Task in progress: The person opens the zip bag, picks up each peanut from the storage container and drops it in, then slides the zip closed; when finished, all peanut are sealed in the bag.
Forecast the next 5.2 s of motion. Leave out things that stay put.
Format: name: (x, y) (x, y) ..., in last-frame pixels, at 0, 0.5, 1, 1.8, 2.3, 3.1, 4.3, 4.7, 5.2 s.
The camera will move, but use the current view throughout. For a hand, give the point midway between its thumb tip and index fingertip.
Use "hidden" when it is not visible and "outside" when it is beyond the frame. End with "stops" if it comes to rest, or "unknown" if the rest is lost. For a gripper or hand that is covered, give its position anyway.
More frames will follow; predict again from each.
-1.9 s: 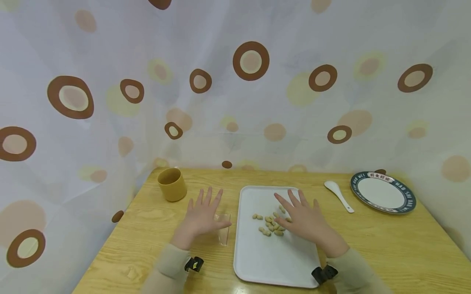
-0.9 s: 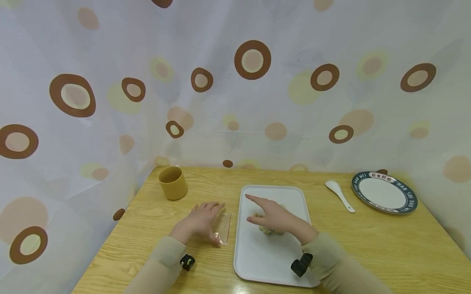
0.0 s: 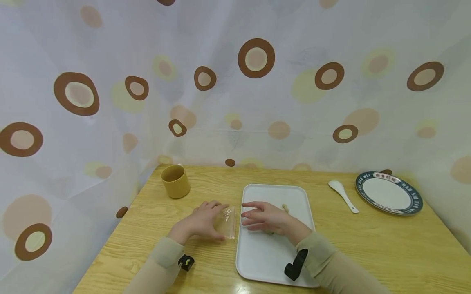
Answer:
clear plastic zip bag: (223, 223) (226, 224) (229, 227) (232, 228) (233, 225) (237, 220) (239, 233) (241, 242) (249, 244)
left hand: (233, 218) (239, 216) (242, 215) (248, 212) (247, 211) (240, 204) (245, 210) (246, 218) (243, 218)
right hand: (250, 208) (246, 211) (247, 212) (250, 208) (250, 209) (258, 209) (256, 209) (257, 215) (263, 218)

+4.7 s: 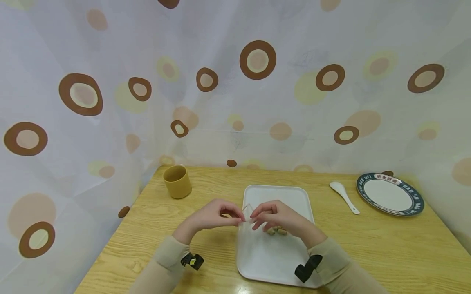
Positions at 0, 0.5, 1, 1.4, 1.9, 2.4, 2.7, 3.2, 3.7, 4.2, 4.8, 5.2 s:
clear plastic zip bag: (247, 230) (246, 236) (239, 229) (238, 220) (239, 221) (239, 220) (237, 221) stops
left hand: (248, 218) (244, 218) (247, 209) (252, 206) (255, 210) (255, 209) (255, 207) (250, 207) stops
right hand: (258, 215) (264, 218) (268, 214) (265, 209) (263, 207) (262, 209) (260, 211) (274, 197) (291, 194) (290, 199) (289, 204) (289, 205)

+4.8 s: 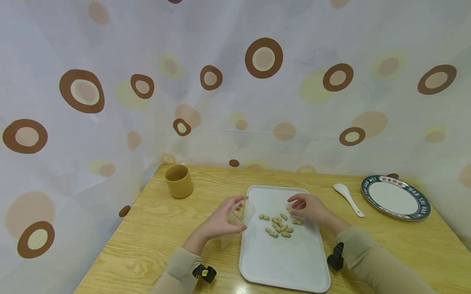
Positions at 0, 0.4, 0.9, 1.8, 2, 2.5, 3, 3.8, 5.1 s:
peanut in shell: (289, 210) (289, 210) (289, 209) (284, 197) (279, 194) (262, 200) (252, 205) hidden hidden
right hand: (292, 205) (292, 207) (291, 209) (287, 197) (282, 193) (267, 199) (258, 205) (267, 199) (298, 211)

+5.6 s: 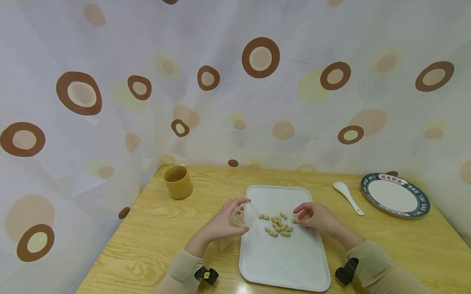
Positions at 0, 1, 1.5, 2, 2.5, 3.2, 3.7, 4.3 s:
peanut in shell: (296, 220) (294, 222) (289, 214) (278, 211) (264, 207) (251, 206) hidden hidden
right hand: (299, 216) (297, 219) (292, 212) (281, 209) (268, 205) (256, 204) (257, 205) (276, 200)

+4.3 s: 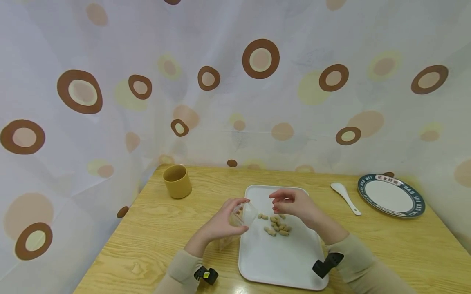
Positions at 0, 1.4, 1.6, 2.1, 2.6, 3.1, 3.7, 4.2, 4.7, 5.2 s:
peanut in shell: (283, 216) (283, 216) (283, 216) (282, 215) (282, 214) (281, 214) (278, 210) (267, 207) (257, 208) hidden
right hand: (275, 199) (288, 208) (287, 210) (285, 212) (284, 213) (285, 212) (282, 207) (271, 205) (262, 205) (262, 203)

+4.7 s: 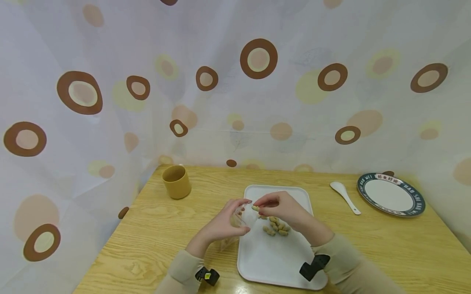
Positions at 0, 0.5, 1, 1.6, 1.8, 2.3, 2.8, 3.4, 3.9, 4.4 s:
peanut in shell: (286, 229) (286, 229) (286, 229) (286, 229) (286, 229) (286, 229) (286, 228) (286, 228) (286, 224) (284, 218)
right hand: (261, 206) (261, 203) (268, 204) (282, 212) (285, 215) (290, 221) (289, 222) (289, 223) (290, 220) (287, 215)

